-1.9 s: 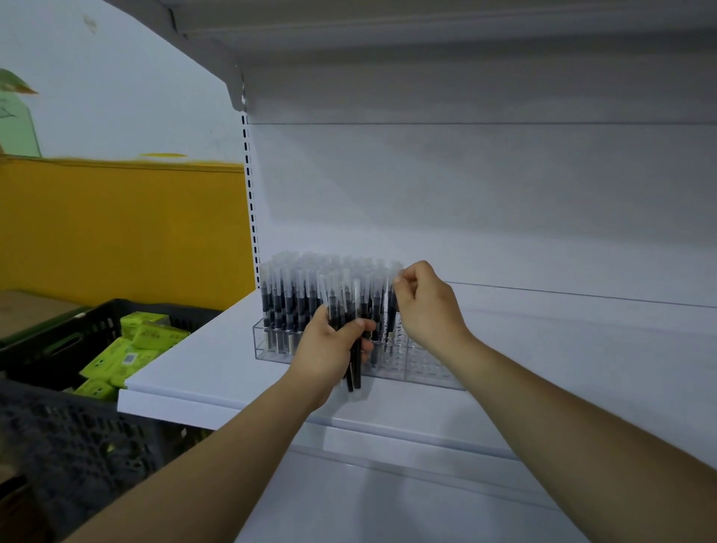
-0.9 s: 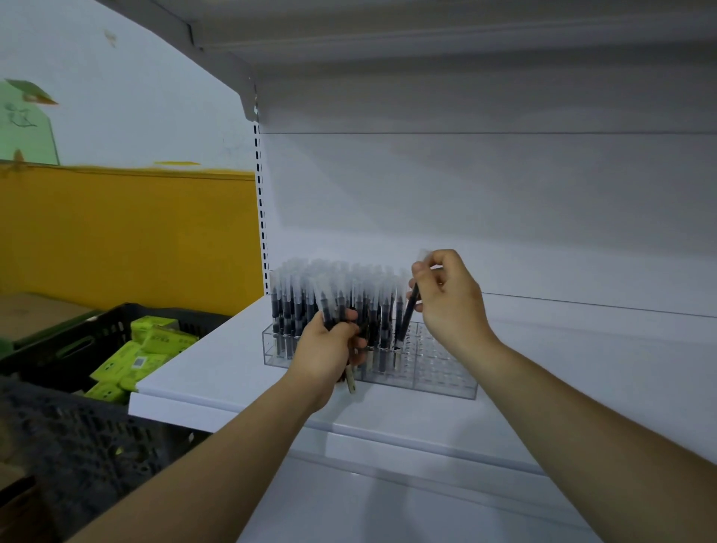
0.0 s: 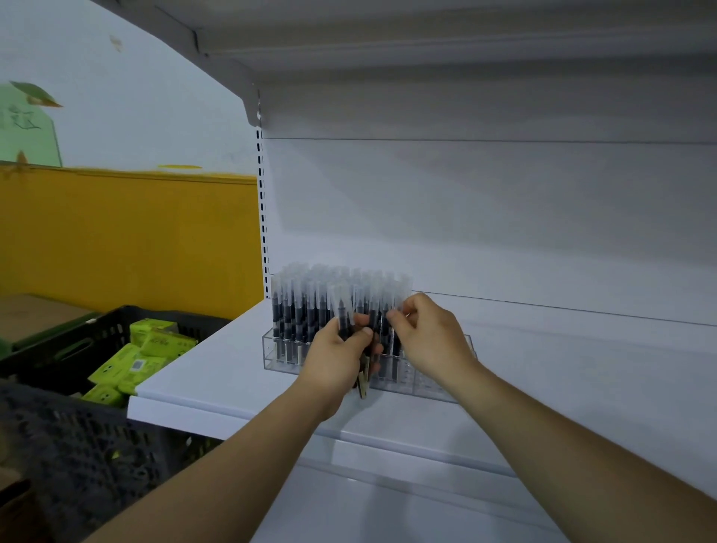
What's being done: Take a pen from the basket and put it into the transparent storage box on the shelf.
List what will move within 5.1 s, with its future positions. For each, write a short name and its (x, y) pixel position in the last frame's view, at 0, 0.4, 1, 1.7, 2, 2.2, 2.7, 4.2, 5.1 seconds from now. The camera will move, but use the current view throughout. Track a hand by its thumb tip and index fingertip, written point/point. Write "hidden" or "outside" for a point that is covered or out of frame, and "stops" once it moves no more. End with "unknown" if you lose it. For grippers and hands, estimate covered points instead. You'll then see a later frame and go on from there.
small bunch of black pens: (354, 334) (378, 338) (362, 333) (363, 336) (376, 336) (380, 336) (359, 334) (358, 333) hidden
black pen with clear cap: hidden (399, 336) (428, 289) (414, 315) (416, 315) (416, 315) (416, 315) (416, 315) hidden
black pen with clear cap: hidden hidden hidden hidden hidden (397, 342) (429, 296) hidden hidden
black pen with clear cap: hidden hidden hidden hidden hidden hidden hidden (435, 295) (411, 322)
left hand: (367, 326)/(370, 322) (393, 328)/(398, 326) (376, 331)/(368, 320) (372, 331)/(380, 327) (387, 329)/(395, 332) (396, 328)/(406, 329) (375, 331)/(382, 332) (376, 327)/(385, 336) (363, 346)/(375, 324)
right hand: (389, 307)/(400, 314) (396, 294)/(400, 297) (435, 257)/(434, 254) (413, 290)/(417, 289) (408, 283)/(415, 310) (400, 298)/(402, 312) (442, 256)/(437, 262) (446, 255)/(443, 264) (410, 297)/(408, 299)

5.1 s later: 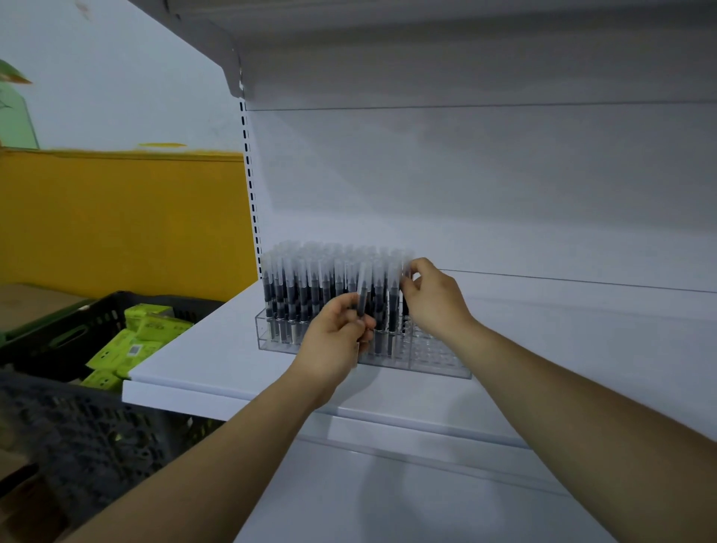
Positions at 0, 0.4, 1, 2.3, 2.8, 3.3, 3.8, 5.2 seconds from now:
black pen with clear cap: (362, 305) (380, 308) (424, 281) (408, 306) hidden hidden hidden hidden
left hand: (357, 324)/(369, 301) (375, 318)/(381, 297) (383, 398)/(373, 368) (373, 387)/(363, 350) (266, 356)/(246, 313) outside outside outside
right hand: (404, 273)/(402, 275) (390, 257)/(388, 263) (432, 234)/(429, 235) (406, 265)/(417, 251) (293, 255)/(308, 228) outside/(2, 368) outside outside

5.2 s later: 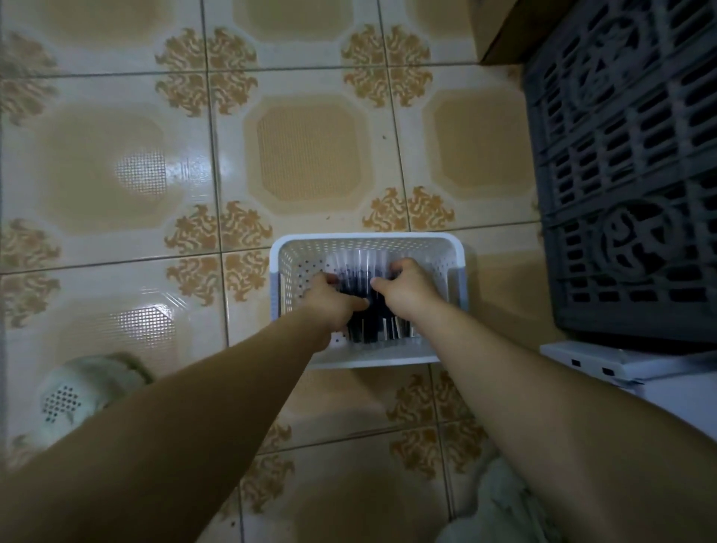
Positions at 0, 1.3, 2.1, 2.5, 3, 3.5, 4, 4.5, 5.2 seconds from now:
left hand: (366, 302)/(334, 281) (364, 289)/(372, 276) unknown
right hand: (374, 275)/(391, 266) (373, 276)/(363, 269) unknown

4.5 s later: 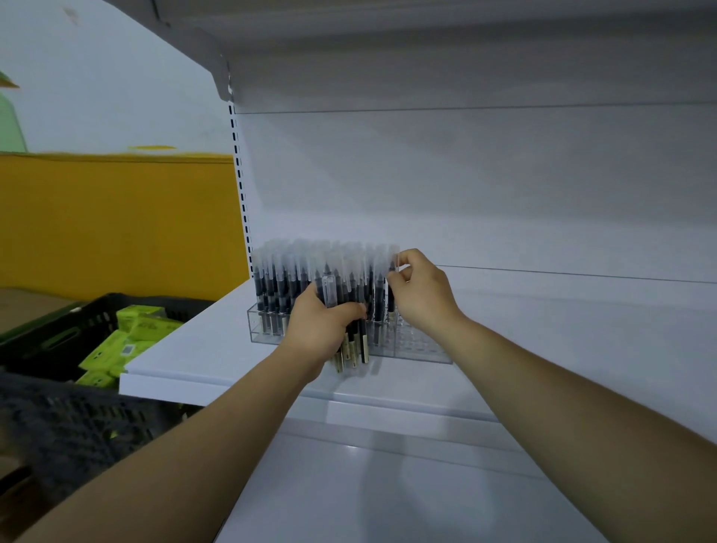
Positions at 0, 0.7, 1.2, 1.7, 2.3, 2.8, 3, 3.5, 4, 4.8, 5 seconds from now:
large bunch of black pens: (344, 316) (351, 311) (344, 315) (347, 317) (359, 306) (353, 311) (351, 311) (351, 311) (365, 299) (353, 308) (354, 309)
black pen with clear cap: hidden (380, 308) (397, 281) (389, 309) hidden hidden hidden hidden hidden hidden hidden
black pen with clear cap: hidden hidden hidden hidden (389, 297) (415, 260) (412, 261) (405, 286) (405, 287) hidden hidden
black pen with clear cap: hidden hidden hidden hidden hidden hidden hidden hidden (390, 295) (411, 258) (406, 275)
left hand: (366, 306)/(340, 289) (382, 299)/(362, 287) (362, 305)/(354, 296) (366, 307)/(360, 299) (382, 299)/(375, 290) (373, 302)/(374, 294) (366, 306)/(369, 297) (371, 304)/(365, 297) (388, 291)/(385, 286) (370, 299)/(365, 297) (367, 305)/(366, 298)
right hand: (393, 266)/(392, 264) (384, 256)/(381, 271) (406, 241)/(400, 243) (388, 275)/(393, 280) (391, 254)/(388, 270) (425, 229)/(423, 225) (421, 231)/(419, 229) (405, 259)/(405, 265) (389, 251)/(390, 266) (423, 219)/(416, 228) (416, 237)/(412, 246)

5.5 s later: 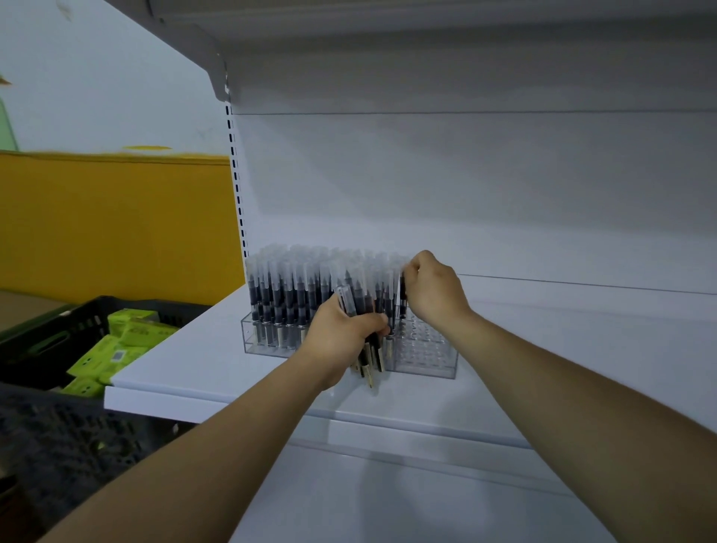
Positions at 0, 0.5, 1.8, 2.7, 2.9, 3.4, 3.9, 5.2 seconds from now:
black pen with clear cap: hidden (388, 310) (406, 297) hidden hidden hidden hidden hidden
black pen with clear cap: hidden hidden hidden (422, 283) (416, 284) (406, 309) hidden hidden
black pen with clear cap: hidden hidden hidden hidden hidden hidden (386, 323) (404, 313)
left hand: (384, 316)/(377, 313) (393, 304)/(384, 306) (382, 308)/(377, 313) (367, 301)/(364, 307) (367, 309)/(373, 306) (369, 305)/(370, 300) (385, 302)/(387, 298) (367, 300)/(375, 301)
right hand: (408, 263)/(413, 275) (388, 267)/(389, 272) (408, 269)/(409, 276) (431, 240)/(427, 250) (423, 244)/(420, 249) (407, 281)/(406, 285) (394, 271)/(390, 280) (406, 280)/(410, 281)

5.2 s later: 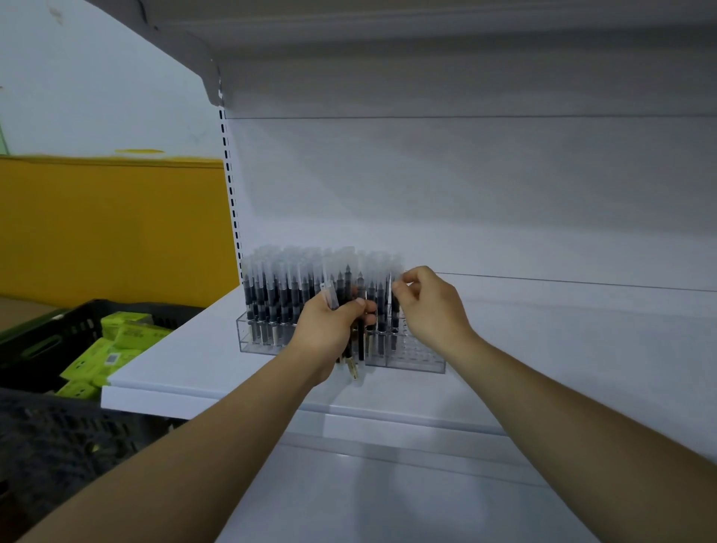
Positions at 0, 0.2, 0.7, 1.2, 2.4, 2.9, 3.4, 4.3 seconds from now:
large bunch of black pens: (346, 318) (356, 316) (341, 318) (344, 320) (359, 326) (350, 324) (352, 326) (354, 330)
black pen with clear cap: hidden hidden (416, 289) (399, 307) hidden hidden hidden hidden
black pen with clear cap: hidden hidden hidden hidden (426, 267) (413, 285) (407, 295) (411, 291)
left hand: (359, 298)/(367, 299) (373, 301)/(384, 303) (353, 294)/(364, 294) (357, 299)/(363, 302) (369, 290)/(376, 296) (358, 291)/(373, 292) (361, 301)/(366, 301) (371, 293)/(378, 302)
right hand: (397, 278)/(401, 279) (395, 264)/(390, 274) (433, 245)/(434, 250) (402, 269)/(407, 271) (438, 233)/(432, 240) (418, 255)/(413, 257) (407, 265)/(406, 275) (439, 227)/(437, 237)

